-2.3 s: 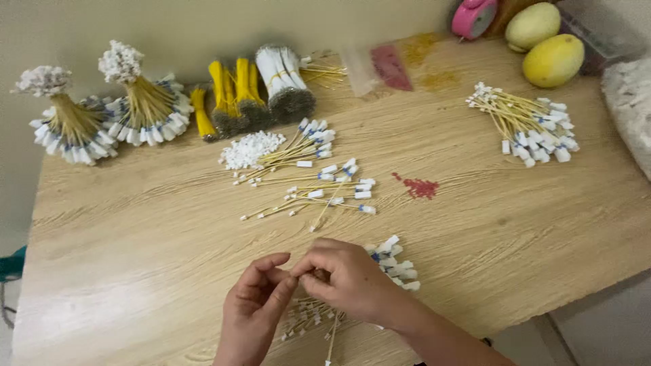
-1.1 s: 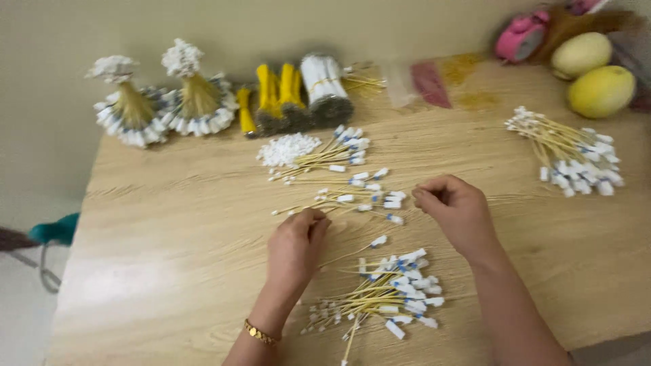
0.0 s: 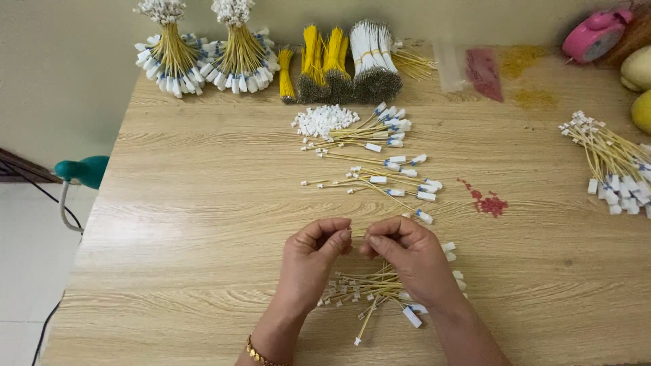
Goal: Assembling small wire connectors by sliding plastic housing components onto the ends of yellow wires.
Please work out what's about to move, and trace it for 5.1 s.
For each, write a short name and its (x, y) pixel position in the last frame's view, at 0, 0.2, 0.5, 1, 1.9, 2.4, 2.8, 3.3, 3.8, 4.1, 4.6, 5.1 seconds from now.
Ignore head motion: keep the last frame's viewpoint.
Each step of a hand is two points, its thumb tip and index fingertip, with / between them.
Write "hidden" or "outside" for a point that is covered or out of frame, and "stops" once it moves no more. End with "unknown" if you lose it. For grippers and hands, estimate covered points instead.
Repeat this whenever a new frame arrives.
yellow wire with white connectors: (366, 235) (366, 236) (365, 235) (365, 232) (383, 238) (383, 238) (381, 238) (379, 234) (379, 234) (379, 234) (379, 234) hidden
yellow wire with white connectors: (390, 196) (390, 196) (390, 196) (390, 196) (390, 196) (390, 196) (390, 196) (390, 196) (394, 201) (392, 200) (393, 182) (383, 224)
left hand: (346, 233)/(349, 225) (345, 234)/(348, 225) (342, 232)/(347, 226) (341, 234)/(341, 222) (348, 243)/(345, 229) (348, 248)/(345, 225) (348, 251)/(349, 233) (355, 182)/(358, 177) (362, 187)/(366, 182) (360, 181)/(360, 177) (357, 175)/(355, 172) (334, 226)/(338, 218)
right hand: (376, 240)/(371, 235) (377, 239)/(373, 234) (377, 241)/(370, 235) (373, 244)/(365, 237) (360, 245)/(364, 239) (368, 251)/(361, 244) (362, 253)/(361, 247) (476, 186)/(479, 181) (453, 182)/(457, 183) (469, 173)/(471, 173) (413, 211)/(410, 205) (356, 234)/(351, 222)

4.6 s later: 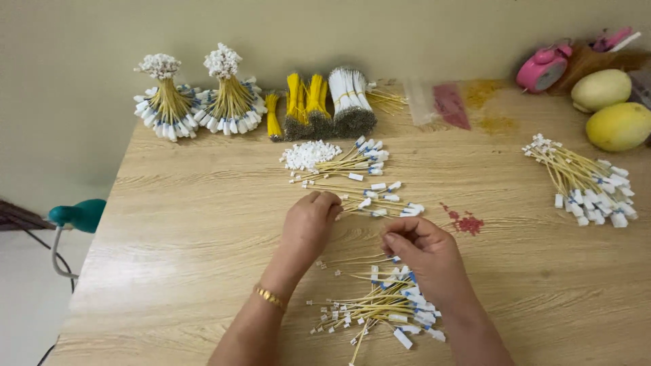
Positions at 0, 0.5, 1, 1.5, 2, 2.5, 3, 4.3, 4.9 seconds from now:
yellow wire with white connectors: (372, 211) (364, 253) (364, 261) (366, 268) (359, 264) (355, 264) (355, 264) hidden hidden
yellow wire with white connectors: hidden hidden hidden hidden (342, 218) (342, 218) (339, 219) (358, 258) (363, 268)
left hand: (339, 206)/(336, 203) (318, 258)/(322, 249) (323, 266)/(319, 254) (326, 271)/(321, 253) (322, 279)/(322, 262) (300, 229)/(295, 219) (302, 227)/(298, 224) (321, 258)/(327, 256) (326, 271)/(321, 258)
right hand: (392, 238)/(389, 232) (337, 264)/(333, 253) (335, 269)/(331, 261) (341, 277)/(335, 270) (337, 280)/(335, 272) (451, 207)/(455, 203) (438, 205)/(446, 204) (342, 268)/(340, 259) (342, 274)/(343, 268)

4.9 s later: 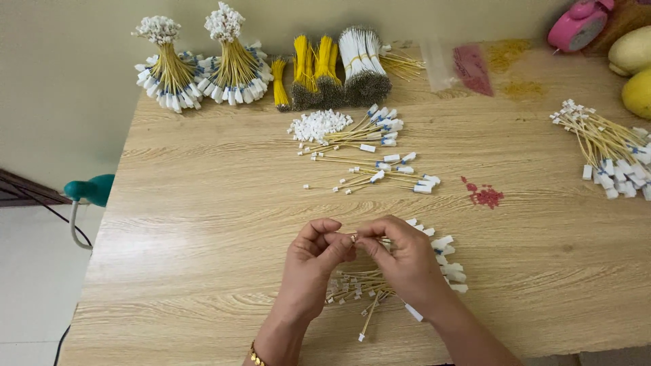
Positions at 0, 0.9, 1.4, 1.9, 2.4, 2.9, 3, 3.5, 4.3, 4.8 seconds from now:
yellow wire with white connectors: (382, 235) (383, 240) (383, 242) (383, 242) (383, 243) (384, 243) (384, 243) (387, 244) (388, 246) (371, 243)
right hand: (360, 242)/(361, 236) (363, 250)/(358, 243) (363, 251)/(361, 245) (361, 252)/(356, 246) (361, 252)/(360, 242) (363, 255)/(359, 247) (363, 254)/(358, 246) (365, 254)/(364, 246) (368, 256)/(365, 252) (377, 248)/(373, 241)

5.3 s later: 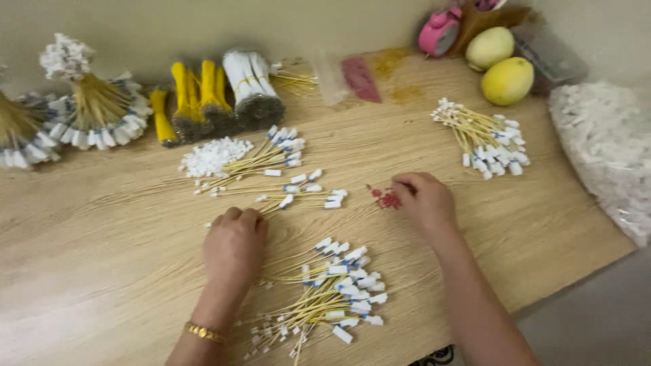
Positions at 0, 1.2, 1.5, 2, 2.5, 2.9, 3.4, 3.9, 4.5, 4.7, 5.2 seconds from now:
yellow wire with white connectors: (290, 204) (278, 246) (278, 244) (271, 243) (284, 253) (292, 258) (294, 262) (292, 256) (283, 250) stops
left hand: (263, 221)/(256, 221) (243, 262)/(242, 251) (245, 264)/(245, 252) (237, 260)/(239, 252) (241, 267)/(232, 252) (249, 272)/(238, 253) (252, 276)/(244, 257) (256, 282)/(250, 264) (215, 249)/(209, 239) (216, 230)/(210, 220) (230, 222)/(216, 207)
right hand: (398, 186)/(401, 179) (371, 171)/(374, 165) (364, 173)/(370, 173) (306, 221)/(306, 218) (258, 270)/(251, 261) (265, 271)/(248, 264) (263, 277)/(262, 270) (267, 281)/(264, 277) (362, 181)/(370, 175) (363, 176)/(370, 175) (350, 183)/(354, 183)

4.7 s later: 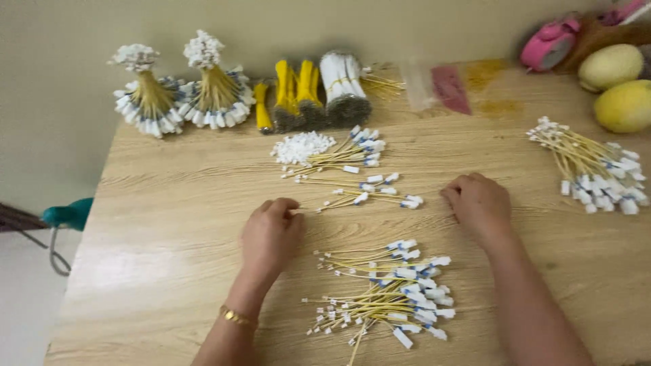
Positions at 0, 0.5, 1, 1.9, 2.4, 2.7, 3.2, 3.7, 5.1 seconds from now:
yellow wire with white connectors: (328, 207) (328, 207) (321, 213) (279, 235) (339, 267) (346, 270) (349, 269) (369, 260) hidden
yellow wire with white connectors: hidden hidden hidden (372, 203) (372, 203) (372, 203) (372, 203) (372, 203) (360, 208)
left hand: (298, 217)/(294, 207) (310, 213)/(300, 197) (293, 217)/(286, 217) (266, 251)/(265, 243) (307, 272)/(301, 255) (312, 277)/(304, 254) (312, 276)/(306, 253) (320, 283)/(320, 262) (328, 220)/(326, 215)
right hand: (444, 192)/(451, 192) (435, 197)/(438, 197) (394, 243)/(388, 235) (313, 268)/(310, 257) (319, 274)/(313, 263) (321, 280)/(316, 269) (328, 281)/(320, 271) (333, 287)/(328, 278) (400, 228)/(398, 222)

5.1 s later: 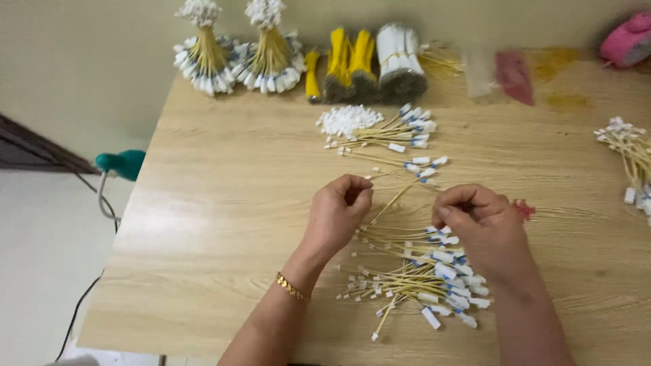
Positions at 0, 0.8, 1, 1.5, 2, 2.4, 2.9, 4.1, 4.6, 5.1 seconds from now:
yellow wire with white connectors: (403, 187) (413, 232) (413, 234) (413, 240) (412, 237) (406, 233) hidden hidden hidden hidden
yellow wire with white connectors: (395, 199) (395, 199) (395, 199) (395, 199) (395, 199) (395, 199) (394, 201) (395, 223) (382, 225) (397, 221)
left hand: (368, 195)/(367, 190) (356, 221)/(354, 213) (362, 229)/(358, 218) (369, 236)/(366, 223) (373, 247)/(370, 230) (366, 246)/(365, 239) (370, 226)/(360, 223) (357, 211)/(354, 205) (342, 211)/(346, 203) (350, 218)/(354, 208)
right hand: (445, 212)/(443, 206) (382, 236)/(380, 226) (381, 237)/(379, 229) (380, 246)/(378, 238) (385, 252)/(382, 245) (455, 230)/(452, 221) (501, 202)/(507, 200) (471, 160)/(474, 161) (411, 206)/(404, 202) (374, 228)/(364, 224)

